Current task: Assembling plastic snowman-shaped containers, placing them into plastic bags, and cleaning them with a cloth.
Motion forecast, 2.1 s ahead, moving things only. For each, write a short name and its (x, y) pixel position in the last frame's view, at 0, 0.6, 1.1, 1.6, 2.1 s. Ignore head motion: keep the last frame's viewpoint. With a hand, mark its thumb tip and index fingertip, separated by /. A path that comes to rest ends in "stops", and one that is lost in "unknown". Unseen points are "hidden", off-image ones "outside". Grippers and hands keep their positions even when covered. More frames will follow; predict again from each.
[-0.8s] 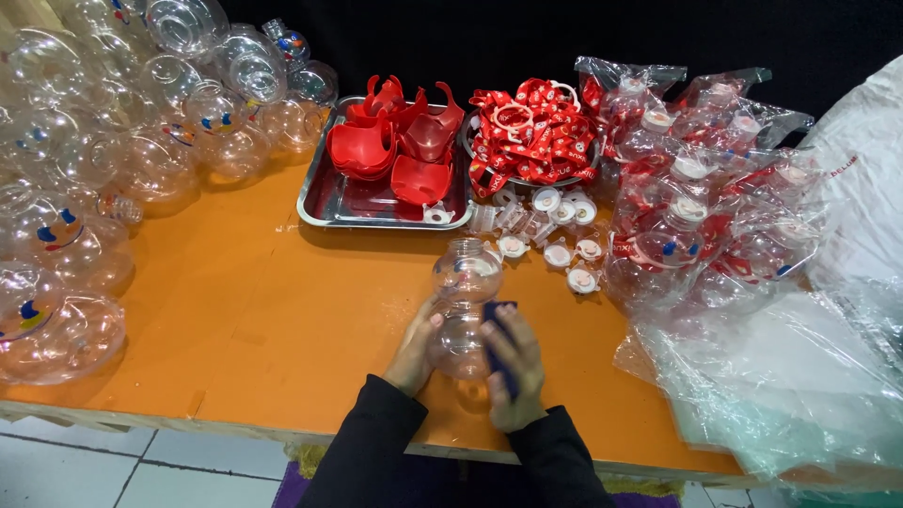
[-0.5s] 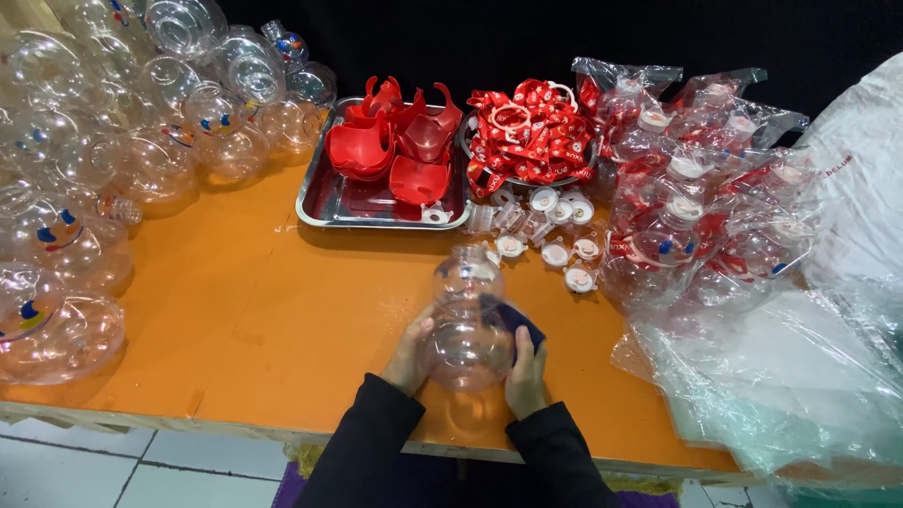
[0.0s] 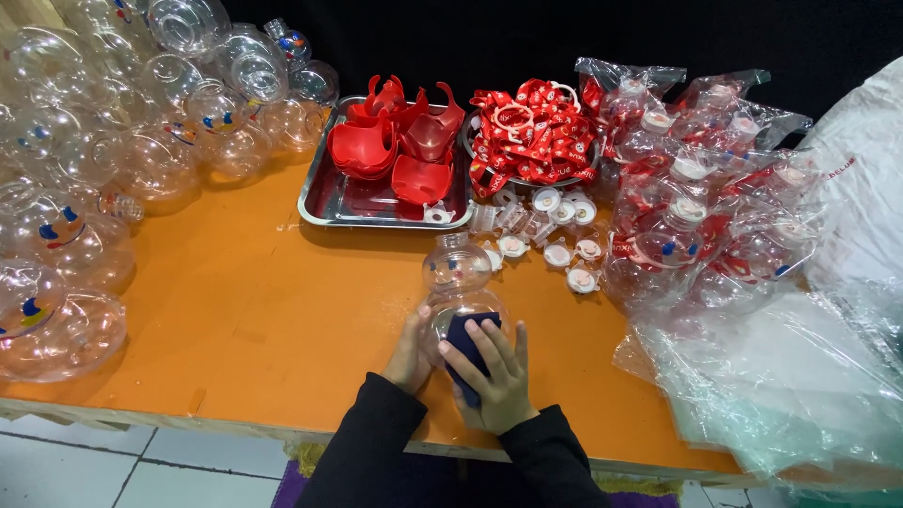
dark blue cloth: (470, 354) (509, 340) (507, 339) (503, 331) (510, 322)
left hand: (429, 305)/(460, 291) (440, 311)/(457, 287) (446, 315)/(454, 288) (435, 304)/(454, 283) (442, 307)/(447, 285)
right hand: (454, 378)/(443, 349) (505, 356)/(498, 315) (506, 352)/(495, 314) (496, 349)/(499, 306) (503, 338)/(515, 295)

